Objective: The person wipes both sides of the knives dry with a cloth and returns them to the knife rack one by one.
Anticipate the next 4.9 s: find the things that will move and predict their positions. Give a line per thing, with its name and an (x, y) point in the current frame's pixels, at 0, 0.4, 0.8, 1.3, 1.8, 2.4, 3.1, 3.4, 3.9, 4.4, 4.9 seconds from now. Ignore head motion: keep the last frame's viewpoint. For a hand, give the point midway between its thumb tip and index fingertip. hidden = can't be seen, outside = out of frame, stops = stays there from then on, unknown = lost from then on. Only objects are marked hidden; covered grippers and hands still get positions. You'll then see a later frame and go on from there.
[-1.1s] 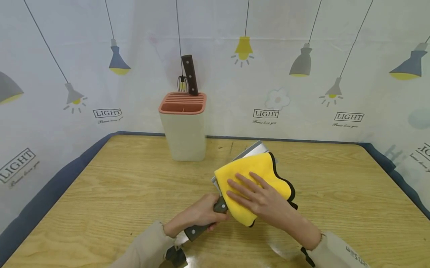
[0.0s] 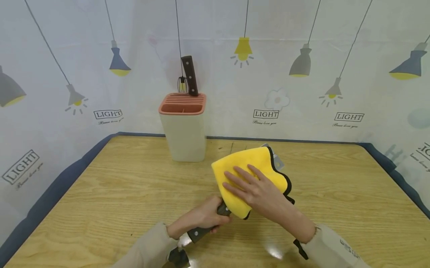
steel cleaver with dark handle: (228, 196) (229, 193) (230, 192) (230, 191) (230, 191) (230, 190) (229, 189) (228, 190) (227, 190) (227, 188) (227, 186)
yellow cloth with black trim: (251, 178) (262, 171) (271, 164) (280, 160) (287, 159) (280, 163) (264, 173) (258, 177) (253, 180) (260, 175) (275, 166)
left hand: (230, 214) (229, 213) (228, 213) (228, 213) (227, 213) (228, 213) (228, 212) (229, 213) (229, 213) (225, 211) (223, 208)
right hand: (236, 184) (246, 173) (255, 166) (265, 162) (271, 159) (263, 163) (246, 175) (241, 181) (236, 186) (246, 179) (258, 166)

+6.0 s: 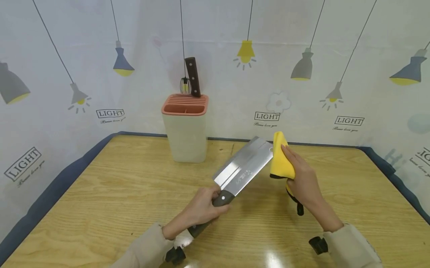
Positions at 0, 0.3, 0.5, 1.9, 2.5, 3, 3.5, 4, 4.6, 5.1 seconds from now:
yellow cloth with black trim: (283, 162) (287, 162) (286, 162) (254, 176) (252, 173) (258, 168) (267, 160) (278, 154) (279, 157) (267, 168)
right hand: (285, 160) (287, 153) (286, 152) (238, 182) (238, 180) (244, 172) (251, 162) (264, 155) (263, 158) (250, 170)

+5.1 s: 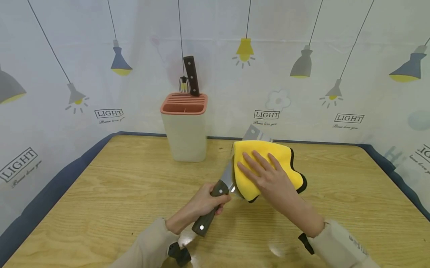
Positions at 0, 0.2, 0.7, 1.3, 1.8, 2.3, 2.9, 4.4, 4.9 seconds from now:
yellow cloth with black trim: (267, 167) (262, 171) (256, 176) (259, 171) (266, 164) (278, 158) (285, 158) (256, 182) (263, 177)
right hand: (250, 169) (246, 174) (241, 184) (245, 177) (251, 169) (263, 161) (269, 158) (242, 189) (247, 181)

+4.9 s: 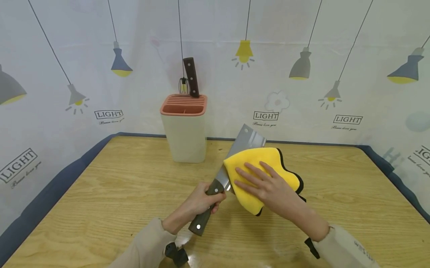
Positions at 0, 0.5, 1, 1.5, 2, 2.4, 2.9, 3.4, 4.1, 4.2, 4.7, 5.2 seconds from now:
steel cleaver with dark handle: (226, 178) (228, 180) (228, 180) (229, 181) (228, 178) (226, 174) (224, 169) (223, 169) (226, 174) (227, 174) (229, 179) (231, 181)
yellow cloth with black trim: (262, 177) (271, 169) (280, 162) (285, 161) (283, 164) (273, 172) (263, 181) (260, 185) (260, 182) (262, 179) (270, 167) (276, 158)
left hand: (225, 195) (225, 196) (224, 196) (225, 197) (225, 195) (225, 191) (224, 185) (223, 185) (227, 190) (227, 191) (226, 195) (227, 197)
right hand: (247, 182) (257, 172) (265, 165) (270, 163) (265, 165) (257, 174) (248, 185) (245, 190) (245, 185) (246, 183) (255, 172) (262, 160)

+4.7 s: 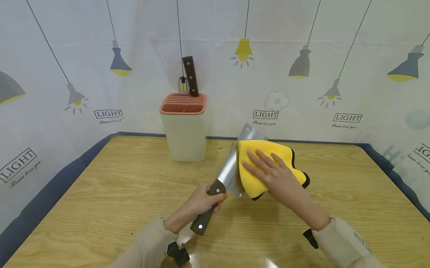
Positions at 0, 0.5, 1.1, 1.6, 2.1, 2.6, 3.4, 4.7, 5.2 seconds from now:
steel cleaver with dark handle: (228, 178) (230, 180) (231, 181) (230, 180) (229, 177) (225, 172) (224, 170) (229, 179) (230, 179)
yellow cloth with black trim: (269, 166) (276, 157) (282, 154) (282, 156) (271, 166) (260, 178) (261, 180) (281, 156) (277, 159)
right hand: (255, 171) (262, 159) (269, 156) (267, 160) (254, 169) (245, 181) (248, 184) (268, 158) (261, 162)

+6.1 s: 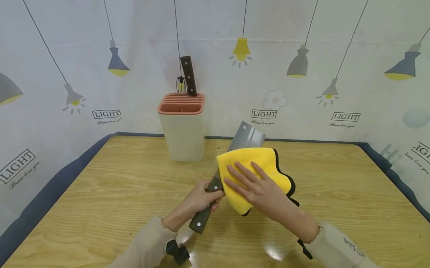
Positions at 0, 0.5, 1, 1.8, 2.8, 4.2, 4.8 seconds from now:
steel cleaver with dark handle: (226, 175) (225, 175) (228, 178) (230, 183) (231, 183) (227, 181) (227, 180)
yellow cloth with black trim: (254, 177) (255, 174) (266, 161) (277, 152) (270, 159) (249, 174) (259, 162)
right hand: (238, 182) (240, 178) (249, 165) (263, 153) (253, 160) (234, 180) (244, 165)

